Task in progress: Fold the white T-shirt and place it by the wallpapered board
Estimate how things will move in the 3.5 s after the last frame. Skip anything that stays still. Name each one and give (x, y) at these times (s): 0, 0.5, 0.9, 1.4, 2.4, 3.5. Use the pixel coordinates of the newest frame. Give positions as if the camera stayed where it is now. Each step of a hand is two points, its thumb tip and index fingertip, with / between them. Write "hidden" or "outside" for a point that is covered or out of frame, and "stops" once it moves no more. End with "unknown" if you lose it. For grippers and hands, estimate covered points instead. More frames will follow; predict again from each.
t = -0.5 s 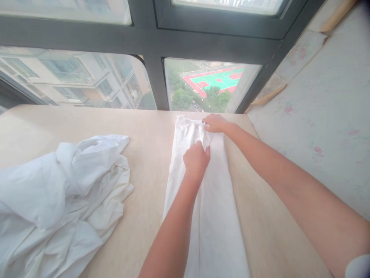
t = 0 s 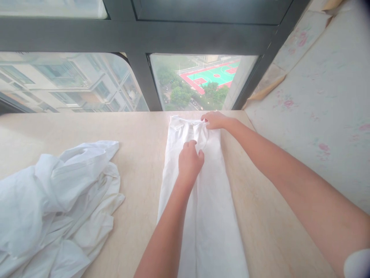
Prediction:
plain white T-shirt: (198, 189) (200, 186) (200, 187) (198, 189) (195, 187) (201, 206)
left hand: (199, 151)/(197, 144) (211, 146)/(206, 137) (206, 151)/(205, 142) (192, 156)/(195, 156) (233, 162)/(227, 156) outside
right hand: (209, 127)/(202, 122) (209, 111)/(206, 109) (214, 110)/(210, 108) (198, 120)/(195, 120) (239, 130)/(229, 127) (239, 137)/(235, 131)

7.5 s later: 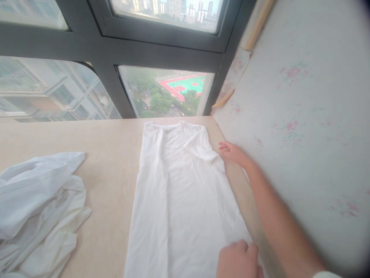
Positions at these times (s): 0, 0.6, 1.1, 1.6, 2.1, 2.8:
plain white T-shirt: (182, 193) (185, 190) (190, 181) (187, 183) (175, 201) (186, 213)
right hand: (219, 152)/(217, 145) (217, 161)/(219, 165) (220, 160)/(217, 158) (224, 163)/(217, 156) (211, 161)/(208, 159) (211, 177)/(209, 164)

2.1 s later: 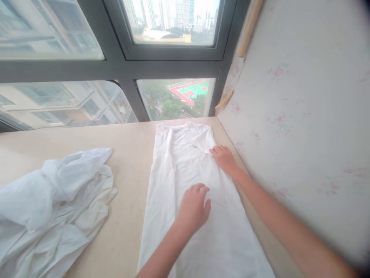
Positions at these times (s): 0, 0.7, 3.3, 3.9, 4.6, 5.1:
plain white T-shirt: (182, 189) (191, 197) (184, 191) (179, 195) (180, 218) (173, 243)
left hand: (206, 201)/(210, 191) outside outside outside outside (129, 276)/(136, 261)
right hand: (214, 155)/(212, 154) (214, 169)/(213, 158) (195, 146)/(192, 141) outside outside (220, 239)/(216, 236)

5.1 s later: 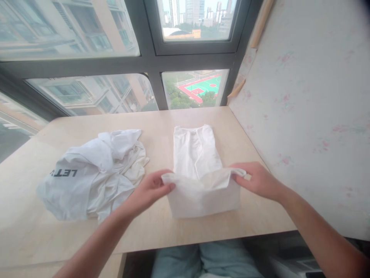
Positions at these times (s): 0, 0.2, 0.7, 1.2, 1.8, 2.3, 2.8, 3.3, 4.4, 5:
plain white T-shirt: (199, 174) (195, 147) (195, 146) (195, 144) (202, 140) (222, 120) (227, 126) stops
white sleeveless shirt with black lettering: (84, 166) (84, 166) (84, 166) (84, 166) (84, 166) (84, 166) (84, 166) (84, 166) (164, 133) (175, 179)
left hand: (175, 183)/(176, 182) (175, 129)/(177, 129) (174, 128)/(172, 125) (192, 154)/(189, 143) (195, 155)/(192, 145) (222, 131)/(217, 124) (218, 164)/(217, 153) (85, 183)/(52, 175) (101, 93)/(93, 104) (213, 199)/(213, 198)

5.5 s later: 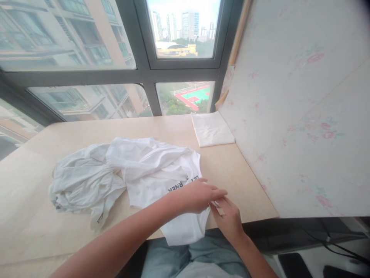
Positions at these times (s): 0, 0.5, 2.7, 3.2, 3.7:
white sleeveless shirt with black lettering: (162, 179) (164, 182) hidden (184, 165) (183, 168)
left hand: (208, 204)/(227, 202) (201, 172)/(205, 177) unknown
right hand: (214, 203)/(208, 199) (209, 211)/(212, 202) unknown

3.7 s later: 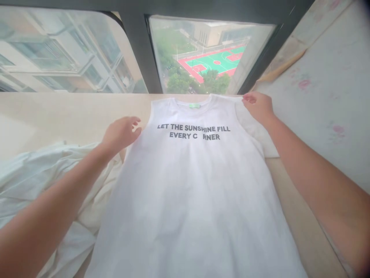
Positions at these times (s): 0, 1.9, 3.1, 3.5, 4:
white sleeveless shirt with black lettering: (197, 189) (202, 200) (206, 214) (207, 211) (203, 210)
left hand: (140, 130)/(141, 125) (98, 262)/(105, 249) outside outside outside
right hand: (244, 103)/(242, 100) (293, 187)/(285, 178) outside outside (316, 247)/(295, 229)

